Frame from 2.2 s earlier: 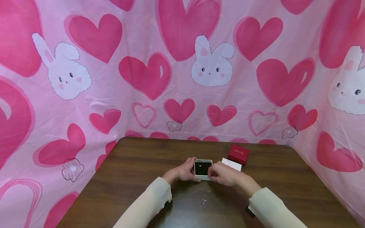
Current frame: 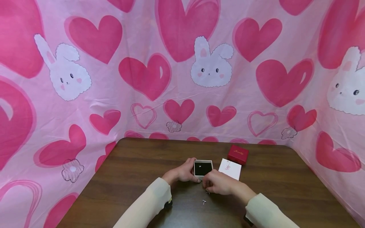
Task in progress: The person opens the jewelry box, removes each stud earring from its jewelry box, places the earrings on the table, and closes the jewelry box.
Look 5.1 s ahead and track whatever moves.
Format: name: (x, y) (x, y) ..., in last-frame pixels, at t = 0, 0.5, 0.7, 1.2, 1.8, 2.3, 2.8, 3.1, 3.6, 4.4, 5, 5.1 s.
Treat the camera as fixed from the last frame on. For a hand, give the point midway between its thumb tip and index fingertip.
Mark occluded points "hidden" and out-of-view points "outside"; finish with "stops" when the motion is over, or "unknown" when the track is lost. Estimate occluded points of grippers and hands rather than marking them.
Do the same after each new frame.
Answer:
right hand: (205, 192) (205, 191) (205, 190) (206, 183) (206, 174) (205, 170) (203, 169) (202, 169) (200, 170) (201, 169) stops

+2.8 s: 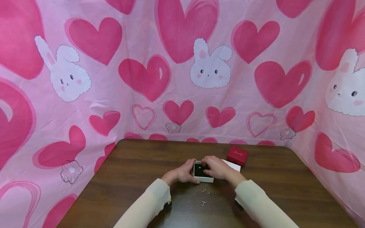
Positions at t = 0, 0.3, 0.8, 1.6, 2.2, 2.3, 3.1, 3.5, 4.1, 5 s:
small silver stud earring: (200, 168) (200, 168) hidden hidden hidden hidden hidden (204, 172) (203, 181) (205, 195)
right hand: (202, 170) (201, 170) (199, 171) (200, 170) (201, 172) (202, 172) (205, 175) (205, 176) (205, 184) (206, 196)

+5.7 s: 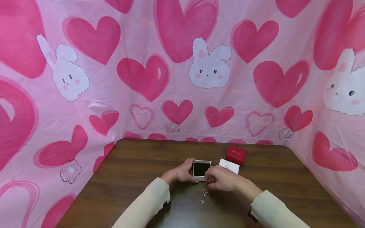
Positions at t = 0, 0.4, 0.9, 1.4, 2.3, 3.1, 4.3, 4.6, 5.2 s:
white jewelry box lid: (229, 168) (229, 168) (229, 168) (225, 171) (227, 169) (216, 168) (212, 169) (210, 168) (204, 167)
right hand: (207, 186) (211, 179) (218, 176) (223, 172) (225, 171) (214, 171) (209, 172) (207, 171) (201, 171)

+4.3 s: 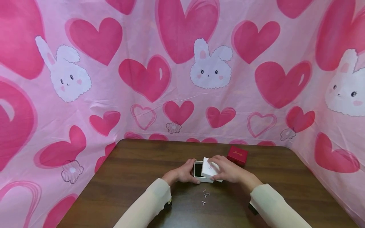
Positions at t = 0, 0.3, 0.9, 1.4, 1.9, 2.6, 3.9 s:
white jewelry box base with black insert: (201, 172) (201, 172) (201, 172) (201, 172) (201, 172) (203, 181) (212, 169)
white jewelry box lid: (212, 169) (210, 169) (204, 168) (203, 169) (203, 170) (203, 170) (213, 161)
left hand: (199, 174) (199, 173) (199, 172) (199, 174) (198, 173) (199, 173) (191, 168)
right hand: (210, 172) (208, 172) (202, 171) (201, 173) (200, 175) (202, 175) (216, 164)

